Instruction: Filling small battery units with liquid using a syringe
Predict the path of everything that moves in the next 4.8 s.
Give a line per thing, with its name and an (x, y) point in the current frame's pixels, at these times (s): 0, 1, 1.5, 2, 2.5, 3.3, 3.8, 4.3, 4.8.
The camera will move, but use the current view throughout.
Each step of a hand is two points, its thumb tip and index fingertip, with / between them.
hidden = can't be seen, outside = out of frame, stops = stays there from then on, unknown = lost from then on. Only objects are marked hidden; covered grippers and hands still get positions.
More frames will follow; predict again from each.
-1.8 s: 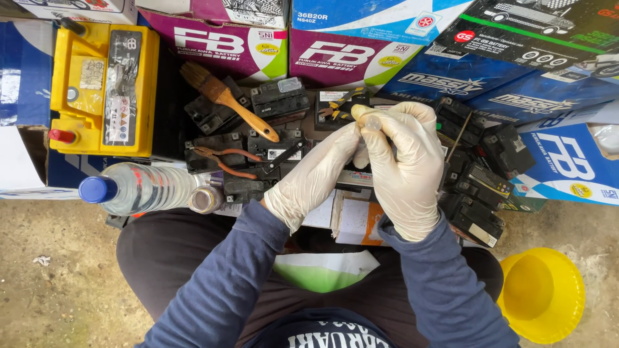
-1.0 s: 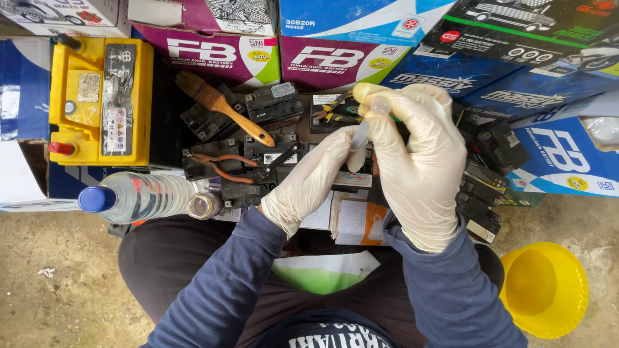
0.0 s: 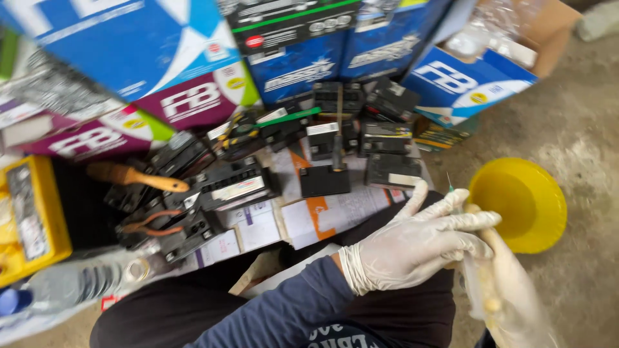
clear plastic syringe with needle: (468, 256) (502, 238) (490, 236) (499, 235) (508, 220) (269, 185) (239, 176) (228, 174) (213, 171)
left hand: (458, 252)/(481, 255) (482, 254)/(478, 242) (477, 230)/(467, 231) (471, 227)/(466, 229) (447, 247)/(453, 240) unknown
right hand: (497, 304)/(472, 204) (460, 259)/(499, 229) (455, 248)/(479, 224) (475, 235)/(488, 226) (486, 230)/(490, 218) (289, 194)/(291, 168) (258, 165)/(254, 149) (239, 164)/(239, 147) (221, 160)/(215, 145)

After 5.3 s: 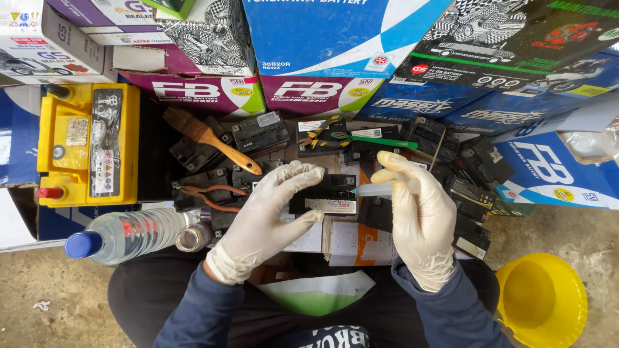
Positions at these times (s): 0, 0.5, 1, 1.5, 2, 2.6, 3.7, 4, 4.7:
clear plastic syringe with needle: (383, 190) (374, 191) (360, 187) (351, 195) (353, 192) (363, 189) (361, 172) (362, 169) (375, 164)
left hand: (320, 215)/(321, 176) (326, 217)/(325, 170) (327, 220)/(325, 173) (327, 221)/(326, 173) (327, 218)/(325, 172) (325, 219)/(324, 172) (367, 186)/(374, 173) (367, 186)/(374, 172) (363, 192)/(371, 172)
right hand: (400, 181)/(389, 159) (386, 182)/(374, 160) (365, 185)/(363, 165) (351, 194)/(343, 179) (357, 189)/(347, 175) (375, 181)/(367, 167) (363, 164)/(361, 152) (365, 160)/(364, 152) (386, 147)/(389, 137)

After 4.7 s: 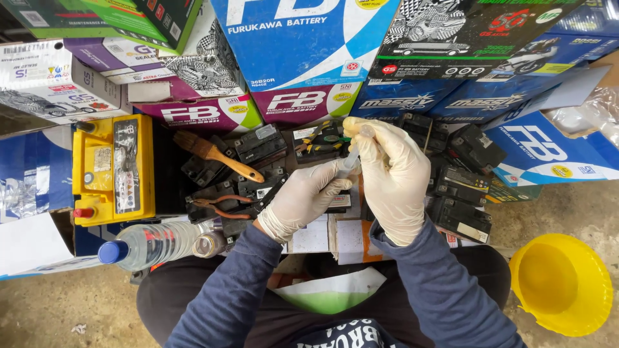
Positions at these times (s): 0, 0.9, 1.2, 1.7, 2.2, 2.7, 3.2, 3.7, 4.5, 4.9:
clear plastic syringe with needle: (354, 153) (351, 181) (340, 172) (406, 193) (511, 243) (538, 292) (562, 306) (555, 305) (539, 295) (534, 295)
left hand: (350, 181)/(355, 163) (315, 198)/(314, 169) (309, 207)/(299, 175) (334, 238)/(333, 211) (494, 332)/(508, 308) (515, 321)/(537, 325) (522, 323)/(524, 324) (498, 310)/(529, 323) (527, 310)/(532, 309) (530, 314)/(522, 311)
right hand: (357, 135)/(358, 125) (351, 172)/(341, 158) (324, 168)/(326, 173) (399, 225)/(402, 207) (490, 259)/(505, 248) (519, 281)/(547, 266) (517, 323)/(557, 288) (514, 320)/(552, 289) (491, 300)/(515, 280) (492, 302)/(511, 280)

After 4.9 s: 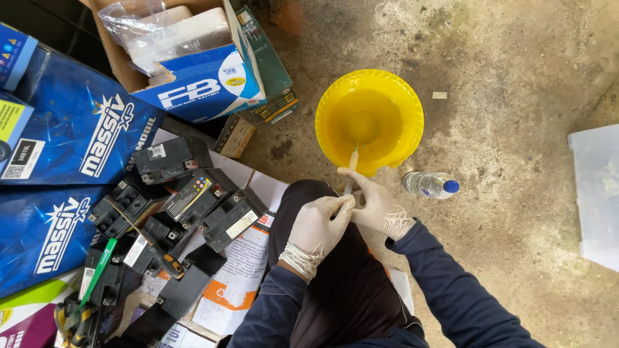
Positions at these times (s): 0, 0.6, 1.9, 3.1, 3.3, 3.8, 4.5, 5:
clear plastic syringe with needle: (351, 172) (351, 171) outside outside outside outside outside outside
left hand: (353, 203)/(352, 203) (342, 203)/(336, 178) outside outside outside outside outside outside
right hand: (340, 213)/(339, 172) (338, 198)/(335, 172) outside outside outside outside outside outside

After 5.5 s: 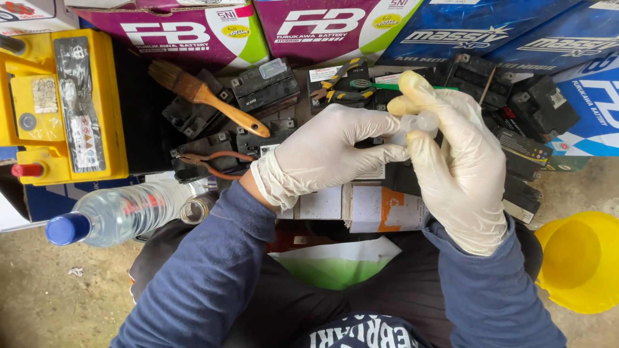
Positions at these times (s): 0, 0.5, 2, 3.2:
right hand: (417, 127)/(410, 83) (425, 122)/(402, 101) (426, 123)/(407, 106) (430, 124)/(408, 115)

